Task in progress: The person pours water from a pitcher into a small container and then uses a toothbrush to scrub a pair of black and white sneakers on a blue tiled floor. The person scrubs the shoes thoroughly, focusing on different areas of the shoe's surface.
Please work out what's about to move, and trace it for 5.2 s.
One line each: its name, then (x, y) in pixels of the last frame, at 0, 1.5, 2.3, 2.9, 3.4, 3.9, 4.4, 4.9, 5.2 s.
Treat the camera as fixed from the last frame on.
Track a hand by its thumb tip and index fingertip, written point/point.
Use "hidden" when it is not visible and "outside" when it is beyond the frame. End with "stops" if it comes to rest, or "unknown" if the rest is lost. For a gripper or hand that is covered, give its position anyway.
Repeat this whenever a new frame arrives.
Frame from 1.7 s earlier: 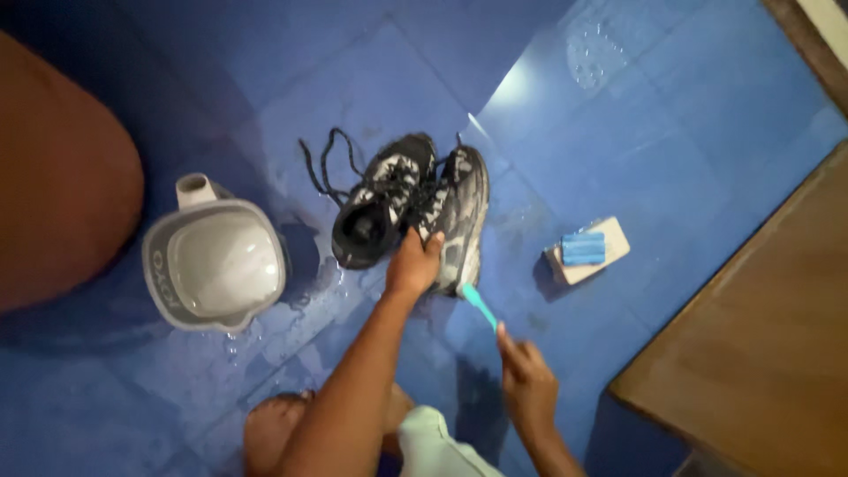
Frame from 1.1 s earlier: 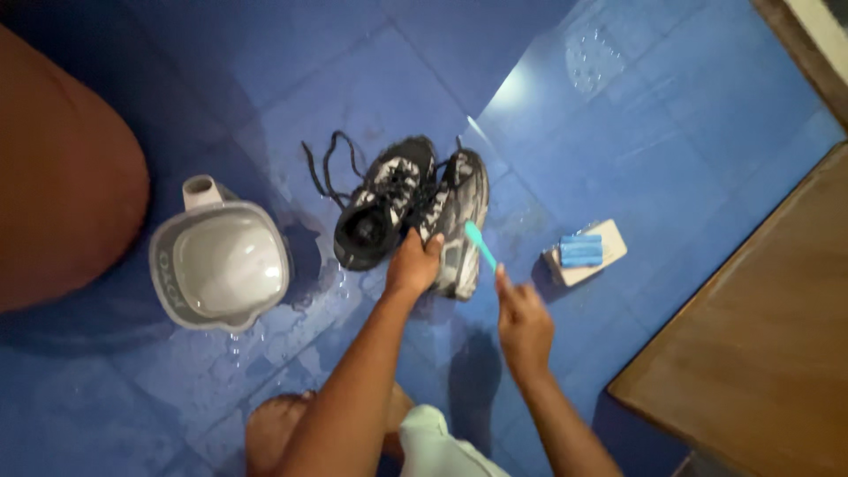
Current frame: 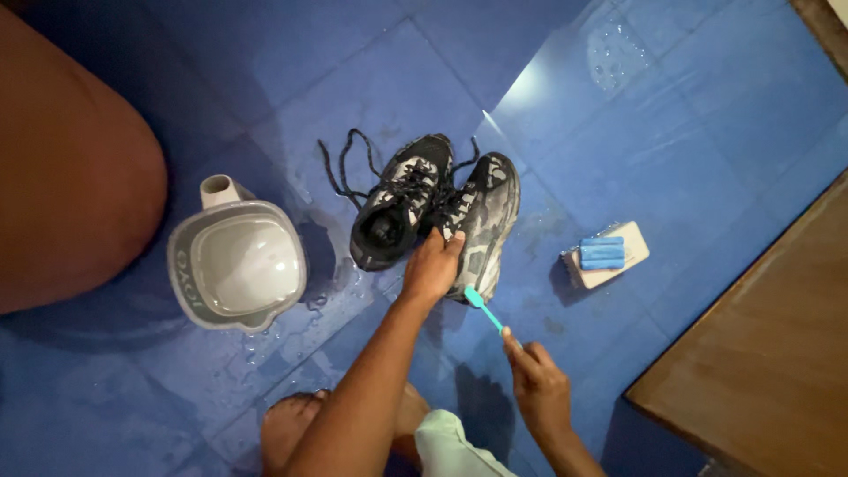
black and white camouflage sneaker: (481, 227) (495, 210) (483, 204) (496, 202) (498, 205) (500, 195) (495, 207) (495, 217) (488, 231)
turquoise toothbrush: (492, 318) (620, 286) (521, 278) (544, 251) (564, 255) (523, 275) (568, 254) (520, 258) (586, 264)
left hand: (460, 232)/(446, 230) (502, 260)/(479, 234) (474, 208)/(463, 225) (481, 194)/(479, 195) (481, 193)/(488, 194) (481, 187)/(492, 192) (480, 202)/(486, 206) (492, 229)/(487, 221) (485, 235)/(487, 251)
right hand: (508, 353)/(503, 327) (619, 324)/(626, 302) (532, 328)/(536, 297) (562, 302)/(561, 269) (577, 311)/(578, 281) (545, 320)/(542, 293) (584, 306)/(585, 271) (539, 306)/(534, 279) (590, 301)/(602, 278)

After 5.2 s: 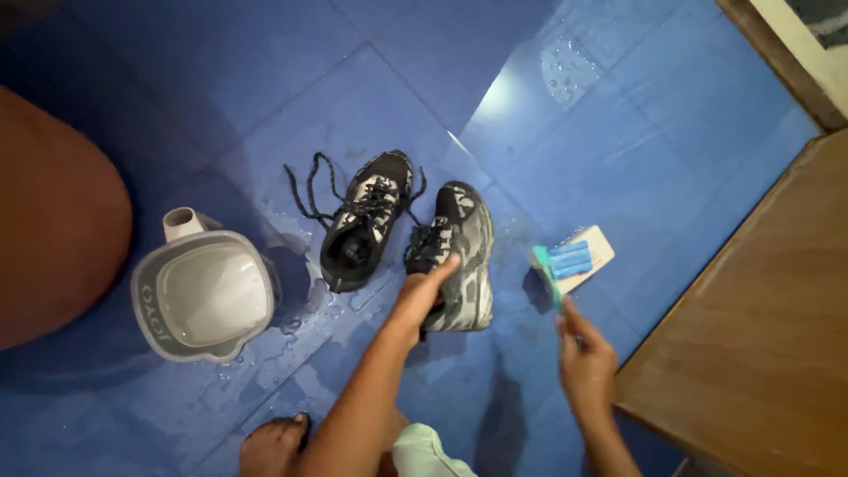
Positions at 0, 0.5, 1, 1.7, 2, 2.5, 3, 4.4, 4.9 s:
black and white camouflage sneaker: (456, 257) (457, 255) (436, 266) stops
turquoise toothbrush: (551, 282) (607, 288) (504, 256) (502, 289) (506, 281) (503, 284) (506, 253) (488, 295) (526, 290)
left hand: (452, 261)/(456, 276) (451, 253)/(448, 252) (451, 269)/(436, 267) (442, 260)/(430, 252) (441, 263)/(431, 253) (442, 262)/(431, 253) (444, 261)/(434, 255) stops
right hand: (558, 318)/(567, 296) (606, 316)/(616, 298) (505, 293)/(512, 270) (501, 326)/(509, 303) (505, 320)/(513, 295) (503, 323)/(510, 299) (505, 290)/(512, 271) (498, 338)/(496, 310) (534, 337)/(535, 314)

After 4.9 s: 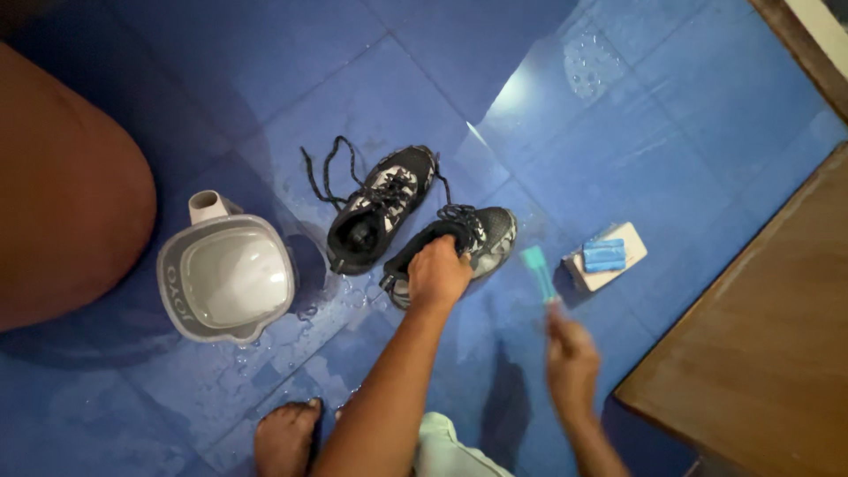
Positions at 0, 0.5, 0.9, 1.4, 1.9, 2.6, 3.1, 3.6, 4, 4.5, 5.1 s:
black and white camouflage sneaker: (453, 253) (454, 251) (460, 258) (471, 259) (474, 257) (495, 204) (489, 197) (493, 197) (500, 190) (492, 190) (478, 198)
turquoise toothbrush: (543, 281) (627, 284) (539, 255) (536, 250) (539, 254) (528, 209) (526, 193) (520, 190) (540, 193) (524, 196) (523, 195)
left hand: (467, 256)/(454, 249) (449, 230)/(464, 236) (480, 275)/(472, 261) (483, 299)/(478, 282) (483, 264)/(491, 264) (519, 221)/(516, 238) (509, 209)/(510, 221) (506, 209)/(508, 215) (510, 206)/(495, 209) (504, 191)/(484, 199) (491, 194)/(463, 195)
right hand: (549, 327)/(551, 305) (624, 317)/(634, 300) (557, 294)/(550, 267) (548, 289)/(545, 265) (556, 292)/(552, 274) (546, 250)/(541, 227) (549, 234)/(538, 212) (534, 228)/(533, 210) (544, 226)/(546, 204) (536, 230)/(530, 208) (549, 229)/(535, 203)

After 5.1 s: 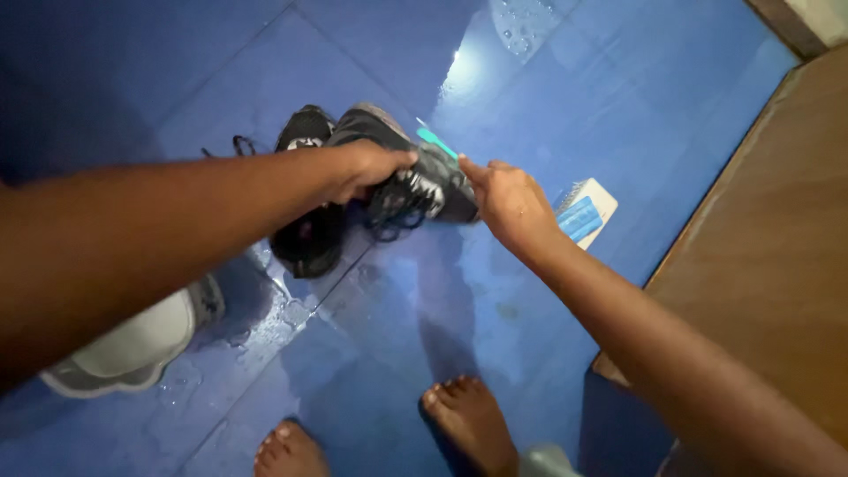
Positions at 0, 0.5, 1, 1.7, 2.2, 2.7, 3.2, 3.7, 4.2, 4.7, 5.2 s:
black and white camouflage sneaker: (404, 166) (431, 166) (429, 145) (438, 183) (440, 182) (435, 191) (428, 191) (426, 211) (423, 213) (427, 268) (420, 256)
turquoise toothbrush: (447, 150) (480, 178) (601, 243) (503, 169) (497, 162) (473, 186) (477, 213) (609, 256) (624, 249) (481, 206) (457, 270)
left hand: (415, 157)/(390, 167) (438, 165)/(436, 173) (438, 154)/(442, 155) (466, 208)/(456, 243) (465, 210)/(451, 246) (463, 219)/(452, 253) (443, 210)/(430, 221) (431, 172)/(406, 169) (430, 175)/(400, 169) (430, 249)/(432, 236) (423, 233)/(422, 214)
right hand: (482, 185)/(461, 157) (494, 223)/(490, 185) (609, 282)/(615, 253) (509, 217)/(506, 179) (513, 213)/(509, 179) (509, 235)/(501, 201) (510, 265)/(504, 230) (612, 298)/(618, 269) (620, 287)/(631, 266) (505, 258)/(493, 229) (490, 295)/(478, 268)

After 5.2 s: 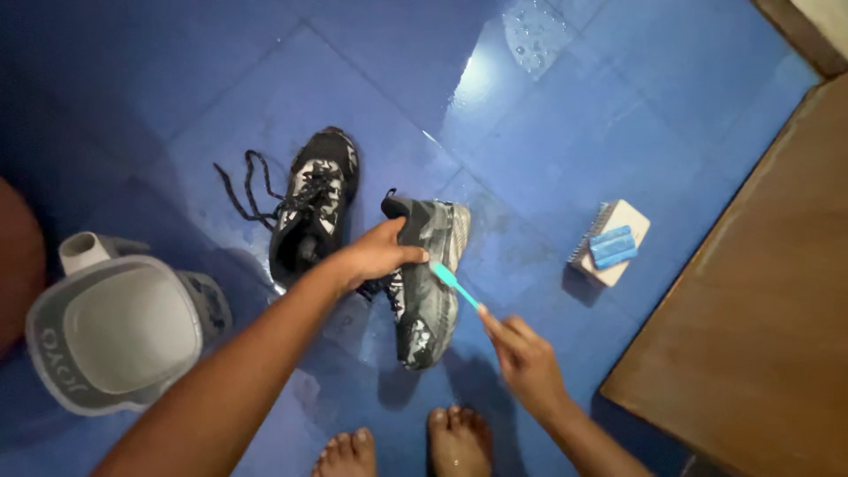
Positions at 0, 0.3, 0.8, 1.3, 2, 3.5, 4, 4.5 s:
black and white camouflage sneaker: (425, 277) (419, 282) (422, 279) (420, 283) (425, 283) (425, 279) (439, 261) (453, 197)
turquoise toothbrush: (462, 291) (478, 252) (463, 298) (470, 275) (452, 260) (466, 262) (514, 201) (525, 208)
left hand: (429, 255)/(427, 234) (421, 260)/(425, 242) (421, 255)/(420, 239) (420, 258)/(420, 237) (424, 260)/(425, 242) (423, 258)/(424, 241) (440, 251)/(431, 233) (471, 224)/(472, 225)
right hand: (494, 317)/(483, 291) (499, 303)/(491, 274) (490, 333)/(479, 304) (489, 316)/(480, 287) (478, 306)/(466, 275) (498, 308)/(482, 282) (526, 248)/(529, 218) (537, 268)/(542, 233)

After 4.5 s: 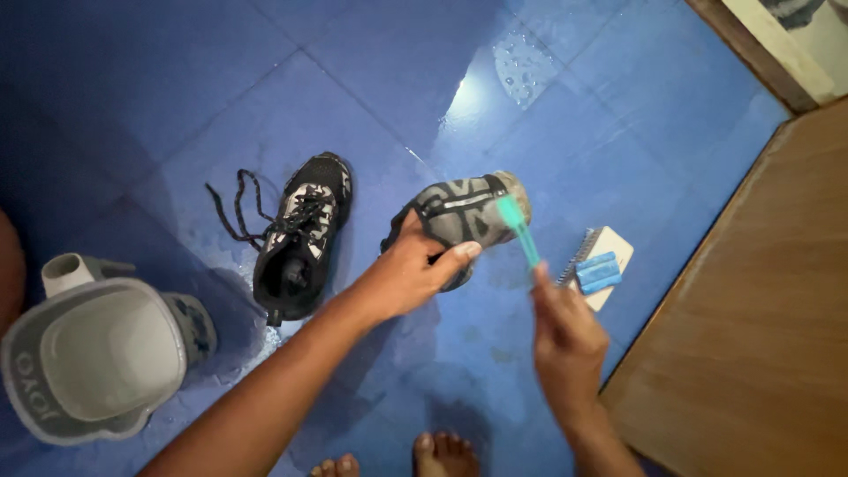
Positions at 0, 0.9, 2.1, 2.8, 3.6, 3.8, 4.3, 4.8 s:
black and white camouflage sneaker: (454, 225) (462, 227) (422, 296) (403, 311) (406, 313) (412, 305) (421, 305) (422, 302)
turquoise toothbrush: (525, 238) (542, 232) (472, 291) (445, 300) (444, 310) (441, 262) (433, 294) (431, 277)
left hand: (472, 253)/(472, 253) (484, 263)/(473, 271) (396, 212)/(411, 241) (399, 240)/(380, 269) (403, 240)/(382, 272) (385, 231)/(402, 255) (394, 233)/(405, 249) (394, 230)/(411, 245)
right hand: (535, 298)/(541, 265) (557, 301)/(560, 266) (498, 332)/(497, 302) (470, 326)/(458, 296) (471, 346)/(461, 317) (471, 312)/(460, 286) (475, 314)/(456, 292) (478, 306)/(465, 282)

